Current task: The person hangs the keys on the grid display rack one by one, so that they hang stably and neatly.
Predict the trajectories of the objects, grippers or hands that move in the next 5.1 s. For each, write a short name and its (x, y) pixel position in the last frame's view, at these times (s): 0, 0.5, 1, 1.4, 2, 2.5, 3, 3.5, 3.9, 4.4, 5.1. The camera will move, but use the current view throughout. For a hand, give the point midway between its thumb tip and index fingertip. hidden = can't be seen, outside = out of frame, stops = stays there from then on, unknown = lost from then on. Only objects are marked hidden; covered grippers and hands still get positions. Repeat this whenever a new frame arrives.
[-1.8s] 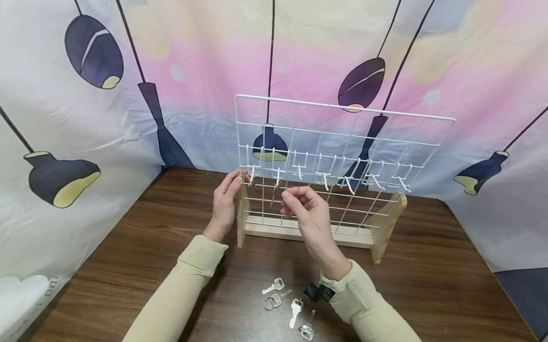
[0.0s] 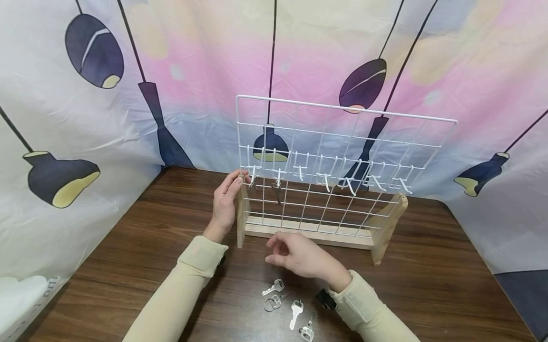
small silver key with ring: (274, 287) (274, 287) (274, 287) (274, 287) (272, 287) (272, 287) (272, 282) (272, 280) (273, 280) (273, 279) (274, 273)
right hand: (260, 254) (262, 277) (265, 283) (266, 283) (267, 282) (268, 282) (269, 282) stops

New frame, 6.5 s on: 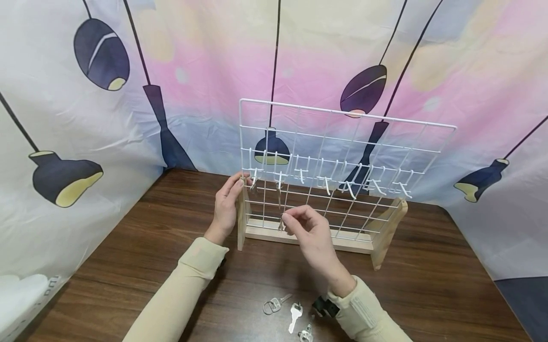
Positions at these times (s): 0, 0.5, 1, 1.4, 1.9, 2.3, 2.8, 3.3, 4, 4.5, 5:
small silver key with ring: (282, 224) (289, 207) (296, 198) (300, 195) (299, 193) stops
right hand: (277, 217) (289, 204) (296, 197) (298, 194) (298, 191) (298, 190) (298, 190) (297, 194) (280, 213) (263, 240) (265, 284)

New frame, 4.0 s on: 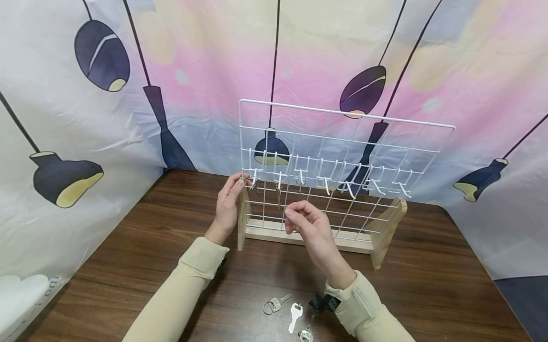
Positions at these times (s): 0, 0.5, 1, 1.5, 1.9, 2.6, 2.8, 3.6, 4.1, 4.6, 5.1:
silver key with large ring: (275, 304) (275, 304) (275, 304) (275, 304) (273, 304) (274, 303) (272, 304) (271, 299) (269, 294) (270, 291) (267, 288)
right hand: (279, 213) (263, 240) (265, 284) (267, 301) (268, 306) (269, 306) (269, 307) (267, 298) (266, 293) (266, 287) (262, 284)

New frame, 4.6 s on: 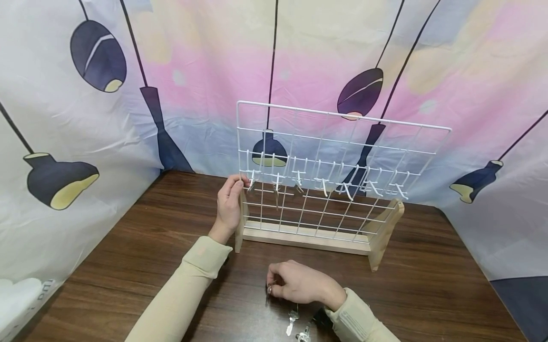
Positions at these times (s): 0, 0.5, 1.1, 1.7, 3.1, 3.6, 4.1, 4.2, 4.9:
silver key with large ring: (268, 294) (265, 291) (267, 282) (265, 276) (294, 226) (313, 214) (321, 209) stops
right hand: (264, 289) (260, 287) (258, 274) (259, 274) (292, 219) (311, 206) (321, 202) stops

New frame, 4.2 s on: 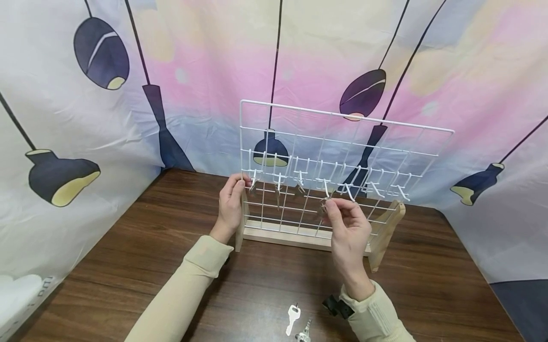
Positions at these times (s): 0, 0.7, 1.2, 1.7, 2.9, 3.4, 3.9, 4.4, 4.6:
silver key with large ring: (322, 209) (324, 209) (323, 208) (323, 202) (324, 200) stops
right hand: (323, 202) (325, 201) (323, 200) (321, 201) (316, 207) (299, 220) (271, 266) (270, 304) (271, 309)

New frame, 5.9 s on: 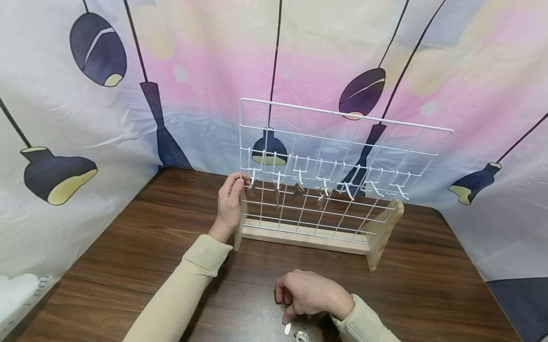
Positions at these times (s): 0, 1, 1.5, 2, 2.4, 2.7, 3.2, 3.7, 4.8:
long shiny silver key: (289, 324) (291, 316) (291, 316) (292, 316) (290, 314) (289, 313) (285, 302) (286, 280) (306, 238)
right hand: (275, 315) (287, 309) (288, 312) (290, 308) (289, 303) (288, 303) (285, 293) (281, 272) (304, 230)

